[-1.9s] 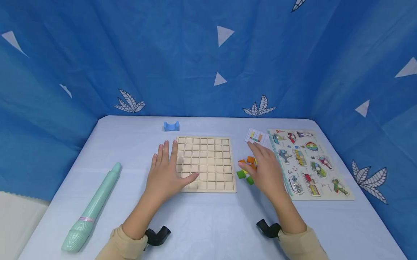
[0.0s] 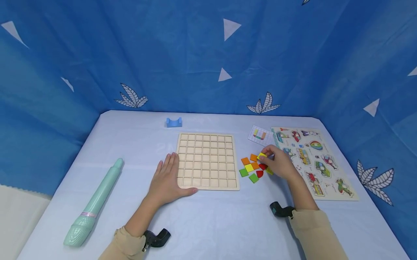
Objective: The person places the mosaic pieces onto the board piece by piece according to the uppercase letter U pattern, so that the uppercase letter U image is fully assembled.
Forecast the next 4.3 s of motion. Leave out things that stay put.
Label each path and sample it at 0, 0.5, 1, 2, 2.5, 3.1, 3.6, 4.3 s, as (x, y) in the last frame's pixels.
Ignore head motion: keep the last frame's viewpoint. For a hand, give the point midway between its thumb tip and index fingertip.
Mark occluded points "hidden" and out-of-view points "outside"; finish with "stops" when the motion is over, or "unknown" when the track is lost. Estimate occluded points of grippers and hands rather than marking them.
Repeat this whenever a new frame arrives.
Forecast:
yellow square tile: (261, 156) (247, 149) (228, 143) (199, 141) (193, 142) stops
right hand: (261, 157) (247, 149) (227, 142) (197, 140) (191, 140) (188, 141) stops

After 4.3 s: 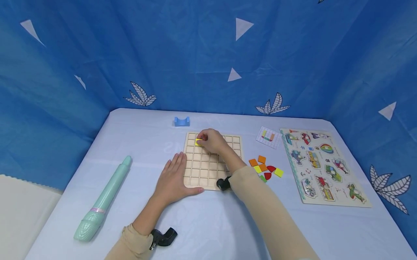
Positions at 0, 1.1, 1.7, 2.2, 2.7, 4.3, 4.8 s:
yellow square tile: (279, 173) (279, 173) (279, 173) hidden hidden (278, 172) (269, 164)
right hand: (196, 142) (196, 142) (204, 138) (229, 146) (260, 159) (278, 174) (270, 165)

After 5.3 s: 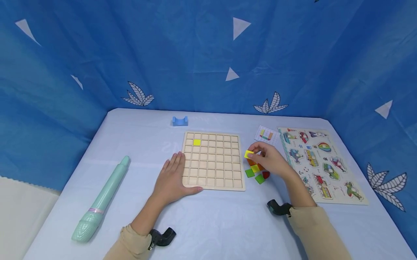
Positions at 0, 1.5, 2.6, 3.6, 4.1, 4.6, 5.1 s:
yellow square tile: (248, 155) (202, 145) (196, 148) stops
right hand: (248, 155) (200, 145) (194, 148) (194, 149) (194, 149) (194, 149) (201, 145)

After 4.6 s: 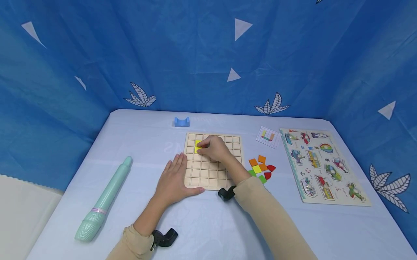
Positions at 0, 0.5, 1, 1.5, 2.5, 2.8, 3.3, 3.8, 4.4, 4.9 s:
yellow square tile: (257, 169) (257, 169) (257, 169) (257, 169) (257, 169) (257, 170) (257, 170) (258, 170) (252, 161) (235, 153)
right hand: (195, 150) (202, 145) (231, 145) (252, 157) (257, 170) (257, 171) (257, 172) (258, 173) (251, 163) (233, 154)

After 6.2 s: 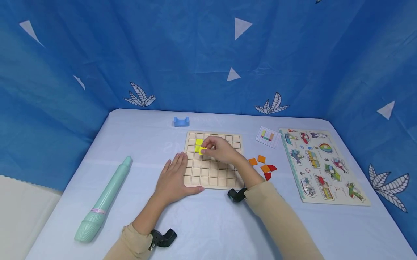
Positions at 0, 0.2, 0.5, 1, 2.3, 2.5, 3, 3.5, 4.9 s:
right hand: (201, 151) (199, 151) (197, 152) (196, 154) (196, 156) (196, 156) (196, 157) (199, 156) (265, 169)

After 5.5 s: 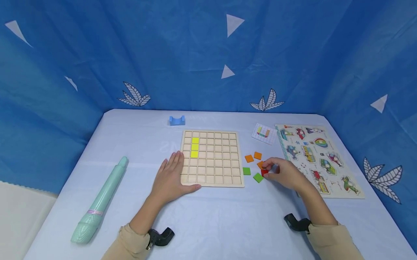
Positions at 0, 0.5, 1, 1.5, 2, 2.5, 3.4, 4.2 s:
red quarter-circle tile: (265, 173) (265, 174) (266, 175) (266, 171) (251, 165) (227, 157) (195, 158) (193, 158)
right hand: (264, 173) (264, 176) (265, 179) (262, 173) (247, 167) (224, 160) (191, 160) (189, 162)

